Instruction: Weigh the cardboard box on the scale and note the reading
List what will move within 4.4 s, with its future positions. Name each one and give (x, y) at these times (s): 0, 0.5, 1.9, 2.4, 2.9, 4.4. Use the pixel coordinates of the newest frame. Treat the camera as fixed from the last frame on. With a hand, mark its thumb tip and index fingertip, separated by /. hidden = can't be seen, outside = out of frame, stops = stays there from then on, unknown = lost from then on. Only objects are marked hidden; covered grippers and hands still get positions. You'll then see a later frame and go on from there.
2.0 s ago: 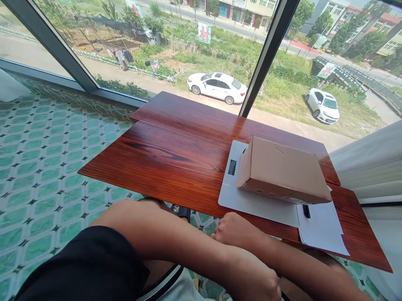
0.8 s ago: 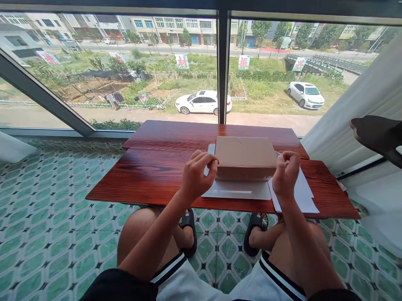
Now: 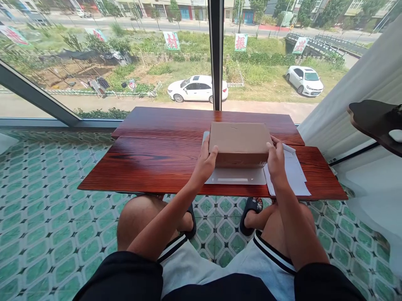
brown cardboard box: (240, 144) (236, 139) (162, 139) (164, 141) (164, 143) (189, 142)
left hand: (216, 146)/(211, 134) (211, 143)/(206, 130) (120, 128)/(130, 123) (136, 138)/(134, 135) unknown
right hand: (269, 143)/(269, 137) (264, 145)/(266, 133) (186, 149)/(194, 133) (183, 151)/(193, 136) (182, 154)/(192, 137) (281, 163)/(269, 156)

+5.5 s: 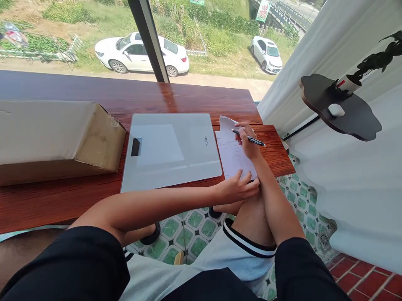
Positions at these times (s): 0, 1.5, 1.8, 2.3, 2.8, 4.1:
black pen: (249, 138) (248, 138) (247, 137) (248, 137) (252, 141) (233, 149)
left hand: (249, 190)/(256, 185) (248, 190)/(251, 186) (248, 190)/(252, 186) (248, 190)/(252, 186) (248, 190)/(251, 187) (244, 197)/(245, 194)
right hand: (240, 130)/(236, 132) (232, 135)/(236, 144) (232, 136)/(237, 144) (234, 135)/(238, 143) (236, 131)/(239, 140) (233, 138)/(225, 136)

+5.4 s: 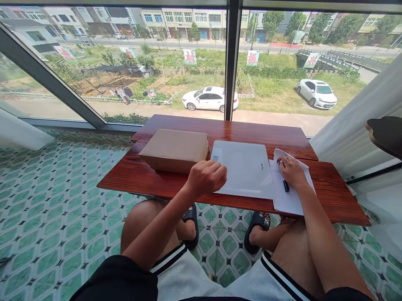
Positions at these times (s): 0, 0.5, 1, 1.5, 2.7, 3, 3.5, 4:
brown cardboard box: (176, 150) (176, 150) (176, 150) (178, 151) (208, 136) (232, 141) (249, 150) (250, 154)
left hand: (223, 169)/(219, 175) (184, 146)/(187, 147) (144, 138)/(138, 126) (156, 145)/(148, 143) (178, 137)/(174, 128) (201, 143)/(200, 133) (221, 151)/(219, 144) (222, 157)/(220, 151)
right hand: (281, 164)/(277, 163) (280, 159)/(279, 155) (226, 158)/(231, 145) (186, 168)/(194, 152) (240, 145)/(233, 139) (267, 150)/(258, 153) (284, 159)/(275, 164) (285, 164)/(275, 167)

